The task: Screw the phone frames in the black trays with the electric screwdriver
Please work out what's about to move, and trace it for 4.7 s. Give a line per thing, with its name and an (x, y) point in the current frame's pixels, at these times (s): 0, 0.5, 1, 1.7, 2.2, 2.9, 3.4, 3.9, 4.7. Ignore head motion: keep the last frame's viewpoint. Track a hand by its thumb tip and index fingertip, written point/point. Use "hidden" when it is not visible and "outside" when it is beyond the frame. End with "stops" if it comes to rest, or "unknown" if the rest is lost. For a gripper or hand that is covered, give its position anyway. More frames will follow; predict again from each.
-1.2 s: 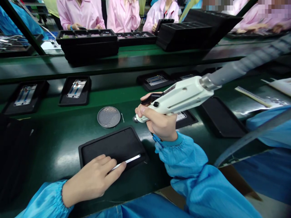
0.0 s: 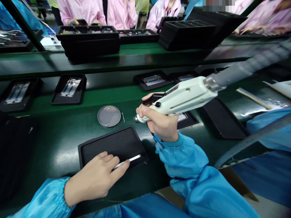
white electric screwdriver: (180, 99) (180, 99) (179, 99) (188, 95) (188, 95) (187, 96) (181, 98) (181, 99) (190, 95)
silver phone frame with blue strips: (120, 165) (119, 166) (120, 165) (120, 167) (121, 167) (121, 169) (121, 168) (120, 167) (112, 157)
left hand: (112, 170)/(128, 161) (113, 170)/(126, 163) (112, 172)/(129, 163) (114, 172)/(129, 165) (116, 173)/(128, 165) (112, 178)/(122, 171) (114, 178)/(123, 171) (112, 176)/(121, 168) (99, 140)/(99, 140)
right hand: (142, 107)/(145, 100) (142, 107)/(144, 100) (141, 107)/(143, 100) (143, 106)/(144, 101) (142, 106)/(145, 101) (142, 107)/(145, 102) (141, 107)/(146, 101) (142, 108)/(145, 102) (148, 103)/(153, 103)

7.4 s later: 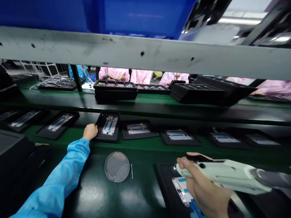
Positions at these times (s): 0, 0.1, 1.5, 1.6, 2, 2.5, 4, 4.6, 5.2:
white electric screwdriver: hidden (222, 174) (199, 152) (198, 153) (201, 162) (136, 160) (133, 195) (128, 195) (120, 199)
black tray: (108, 127) (107, 128) (97, 124) stops
silver phone frame with blue strips: (110, 125) (109, 127) (100, 123) stops
black tray: (139, 130) (139, 130) (133, 130) (133, 131) outside outside stops
silver phone frame with blue strips: (138, 128) (138, 128) (131, 128) (131, 127) outside outside stops
left hand: (100, 127)/(98, 124) (103, 128)/(100, 124) (124, 134)/(123, 129) (123, 135)/(121, 129) outside outside outside outside outside

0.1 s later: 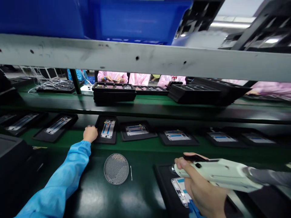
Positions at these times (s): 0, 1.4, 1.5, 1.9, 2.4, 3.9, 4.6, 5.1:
white electric screwdriver: (218, 173) (196, 152) (195, 153) (198, 162) (134, 161) (131, 197) (127, 197) (119, 201)
black tray: (106, 130) (96, 126) stops
silver phone frame with blue strips: (108, 128) (99, 125) stops
black tray: (138, 131) (131, 131) (131, 131) outside outside stops
silver phone frame with blue strips: (136, 130) (130, 129) (130, 128) outside outside stops
left hand: (102, 130)/(99, 126) (123, 136)/(122, 131) (122, 137)/(120, 131) outside outside outside outside outside
right hand: (179, 157)/(185, 155) (178, 149)/(178, 148) (177, 150)/(179, 150) (174, 157)/(179, 158) (118, 162)/(122, 155) (114, 196)/(115, 185) (112, 196)/(113, 187) (106, 200)/(106, 192)

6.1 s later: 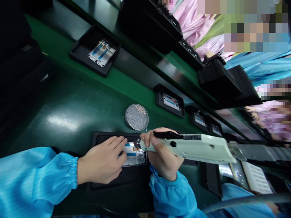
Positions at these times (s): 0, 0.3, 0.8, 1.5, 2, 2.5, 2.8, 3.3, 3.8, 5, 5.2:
white electric screwdriver: (189, 148) (186, 146) (185, 149) (252, 162) outside outside outside outside outside outside outside
silver phone frame with blue strips: (127, 154) (127, 154) (127, 154) (127, 154) (140, 173) (138, 170) (135, 168) (132, 166) (129, 163) (124, 158) (123, 155)
left hand: (123, 166)/(124, 153) (124, 166)/(125, 152) (124, 167)/(125, 153) (122, 161)/(124, 152) (134, 179)/(142, 175) (135, 178)/(143, 175) (131, 176)/(141, 173) (131, 175)/(143, 170) (130, 175)/(143, 171) (126, 171)/(145, 167) (127, 170)/(146, 164)
right hand: (152, 137)/(158, 131) (152, 138)/(156, 131) (149, 139)/(154, 135) (191, 140)/(198, 134) outside outside outside outside outside outside outside

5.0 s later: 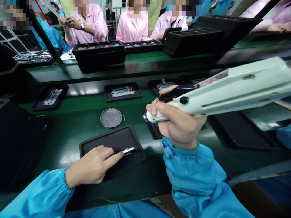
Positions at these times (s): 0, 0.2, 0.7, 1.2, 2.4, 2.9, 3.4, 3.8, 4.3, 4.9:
white electric screwdriver: (216, 93) (217, 92) (212, 93) (200, 90) (190, 89) (200, 87) (150, 98) (115, 104) (115, 107) (116, 113)
black tray: (112, 151) (112, 151) (112, 151) (115, 157) (75, 96) stops
silver phone frame with blue strips: (115, 156) (115, 155) (114, 153) (113, 151) (75, 94) stops
black tray: (123, 92) (123, 92) (123, 92) (123, 92) (113, 94) (108, 94) (114, 165) (112, 159) stops
silver phone frame with blue strips: (123, 91) (123, 91) (123, 91) (123, 91) (112, 90) (106, 91) (111, 168) (111, 160) stops
left hand: (108, 162)/(122, 153) (109, 161)/(124, 151) (109, 150)/(119, 143) (102, 137)/(104, 138) (104, 104)/(103, 100) (92, 112)/(92, 110) (99, 180)/(98, 179) (112, 174)/(112, 157) (113, 171)/(114, 157) (114, 172)/(112, 152)
right hand: (158, 103)/(162, 93) (157, 103)/(160, 94) (156, 102)/(159, 94) (156, 99)/(161, 92) (160, 91)/(165, 87) (165, 90)/(172, 85) (129, 102)/(134, 98) (101, 110)/(105, 107) (103, 114)/(105, 110) (110, 120)/(108, 113)

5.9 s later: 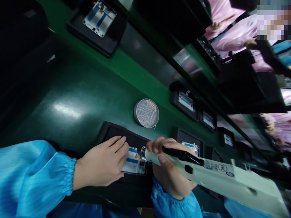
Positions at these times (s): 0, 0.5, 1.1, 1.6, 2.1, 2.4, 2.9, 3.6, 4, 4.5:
white electric screwdriver: (211, 176) (209, 180) outside outside outside outside outside outside outside outside
black tray: (126, 159) (126, 159) (126, 159) (126, 159) (126, 159) (126, 159) (126, 159) (126, 159) (126, 155) (124, 133)
silver phone frame with blue strips: (128, 159) (128, 159) (143, 181) (140, 184) (140, 186) (139, 185) (137, 186) (136, 183) (125, 158) (125, 131)
left hand: (126, 173)/(128, 149) (128, 172)/(130, 152) (135, 185)/(141, 178) (131, 191)/(141, 186) (134, 194)/(141, 188) (130, 189)/(143, 186) (129, 189)/(145, 188) (127, 186)/(147, 185) (127, 136)/(133, 133) (122, 105)/(121, 104)
right hand: (159, 154)/(166, 146) (154, 155)/(161, 153) (254, 159)/(269, 153) (256, 162)/(277, 161) (258, 162)/(279, 162) (259, 161)/(273, 161) (254, 160)/(273, 156) (250, 159)/(272, 157) (245, 153)/(259, 150) (272, 155)/(280, 153)

